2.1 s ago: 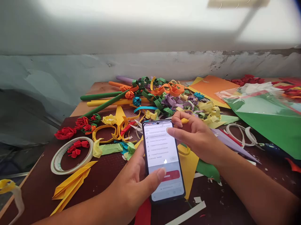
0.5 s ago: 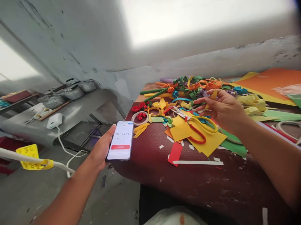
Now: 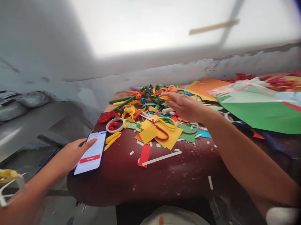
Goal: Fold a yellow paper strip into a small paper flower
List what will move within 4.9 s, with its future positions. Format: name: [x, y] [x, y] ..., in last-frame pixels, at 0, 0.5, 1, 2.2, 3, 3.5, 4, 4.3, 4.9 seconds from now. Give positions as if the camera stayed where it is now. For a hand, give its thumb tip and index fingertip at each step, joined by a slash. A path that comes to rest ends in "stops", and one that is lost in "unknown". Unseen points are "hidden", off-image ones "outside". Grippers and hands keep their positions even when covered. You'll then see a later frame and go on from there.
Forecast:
narrow folded yellow paper petal: [165, 97] [163, 101] [162, 104] [165, 105] [164, 106] [147, 119] [130, 132] [122, 138] [122, 138]
small yellow paper rectangle: [149, 133] [149, 133] [149, 133] [149, 133] [149, 133] [149, 136] [155, 117] [158, 100] [158, 104]
left hand: [94, 140]/[96, 133] [145, 121]/[142, 108] [166, 106]/[161, 106] [168, 109]/[162, 110] [162, 108]/[161, 111] [117, 132]/[118, 136] [144, 126]/[150, 114] [158, 104]/[158, 102] [155, 106]/[150, 108]
right hand: [165, 106]/[161, 103] [156, 110]/[155, 114] [162, 105]/[162, 103] [165, 100]/[166, 102] [163, 103]/[164, 104] [153, 127]/[153, 120] [159, 115]/[155, 105] [165, 108]/[165, 98] [163, 105]/[170, 105]

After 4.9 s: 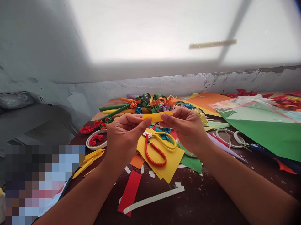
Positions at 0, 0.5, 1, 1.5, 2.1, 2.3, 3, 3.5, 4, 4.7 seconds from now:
left hand: [151, 120]/[144, 121] [156, 121]/[144, 111] [157, 122]/[145, 114] [157, 121]/[147, 115] [156, 121]/[153, 116] [156, 121]/[154, 117] [162, 124]/[149, 116] [166, 129]/[151, 116] [163, 130]/[147, 108] [154, 128]/[155, 124]
right hand: [161, 118]/[171, 120] [160, 120]/[167, 105] [159, 120]/[166, 104] [159, 121]/[166, 103] [160, 120]/[166, 103] [160, 119]/[166, 103] [163, 114]/[170, 97] [160, 118]/[164, 101] [157, 126]/[162, 113] [161, 124]/[155, 122]

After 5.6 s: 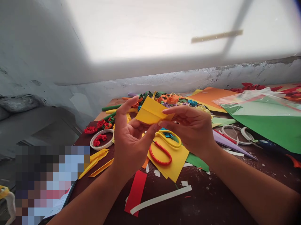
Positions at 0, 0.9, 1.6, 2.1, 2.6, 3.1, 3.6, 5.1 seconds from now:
small yellow paper rectangle: [152, 112] [154, 112] [151, 115] [158, 114] [159, 115] [159, 112] [160, 112] [157, 117]
left hand: [163, 123]/[141, 102] [162, 123]/[138, 98] [154, 119]/[154, 125] [154, 117]/[153, 133] [155, 120]/[155, 136] [154, 121]/[155, 137] [156, 122]/[156, 137] [146, 113]/[146, 123]
right hand: [158, 127]/[163, 115] [159, 126]/[164, 105] [166, 129]/[159, 116] [158, 134]/[157, 133] [155, 133]/[164, 126] [159, 128]/[170, 108] [159, 125]/[170, 107] [160, 135]/[157, 113]

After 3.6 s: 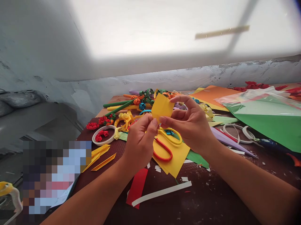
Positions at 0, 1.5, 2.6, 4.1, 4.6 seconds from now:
small yellow paper rectangle: [162, 108] [159, 113] [155, 114] [157, 109] [158, 113]
left hand: [157, 119]/[157, 133] [148, 109]/[147, 119] [160, 120]/[152, 104] [160, 119]/[155, 113] [157, 116]/[157, 125]
right hand: [161, 121]/[171, 103] [162, 131]/[159, 109] [159, 127]/[164, 120] [161, 123]/[170, 117] [164, 130]/[157, 129]

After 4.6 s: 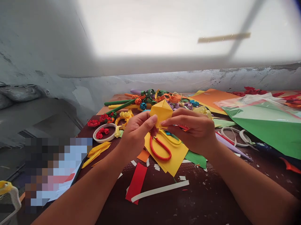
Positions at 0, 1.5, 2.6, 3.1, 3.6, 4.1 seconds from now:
small yellow paper rectangle: [161, 113] [164, 109] [168, 118] [166, 112] [166, 114] [163, 116]
left hand: [160, 116]/[159, 125] [161, 118]/[160, 128] [167, 124]/[159, 119] [163, 121]/[160, 120] [168, 127]/[160, 128] [166, 125]/[156, 128]
right hand: [165, 129]/[160, 128] [164, 123]/[180, 112] [169, 112]/[171, 108] [169, 124]/[175, 112] [169, 128]/[177, 110] [164, 122]/[169, 121]

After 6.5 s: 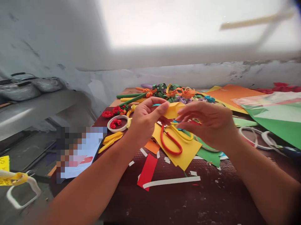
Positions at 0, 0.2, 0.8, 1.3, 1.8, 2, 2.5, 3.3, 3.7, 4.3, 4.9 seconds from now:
small yellow paper rectangle: [173, 111] [176, 112] [177, 114] [177, 108] [177, 106] [176, 106] [176, 107] [179, 109] [177, 112] [180, 114] [179, 111]
left hand: [175, 104]/[169, 106] [175, 105]/[169, 106] [181, 110]/[173, 108] [177, 109]/[172, 110] [182, 112]/[171, 106] [182, 112]/[168, 103] [178, 110]/[165, 104] [179, 108]/[175, 112] [185, 114]/[181, 120] [183, 116]/[180, 122] [181, 114]/[175, 112]
right hand: [178, 124]/[182, 115] [178, 123]/[181, 120] [179, 121]/[183, 119] [178, 117]/[183, 114] [181, 114]/[187, 112] [180, 114]/[186, 111] [181, 113]/[189, 107] [179, 116]/[188, 104] [184, 106]/[185, 98] [181, 113]/[182, 98] [180, 114]/[184, 112]

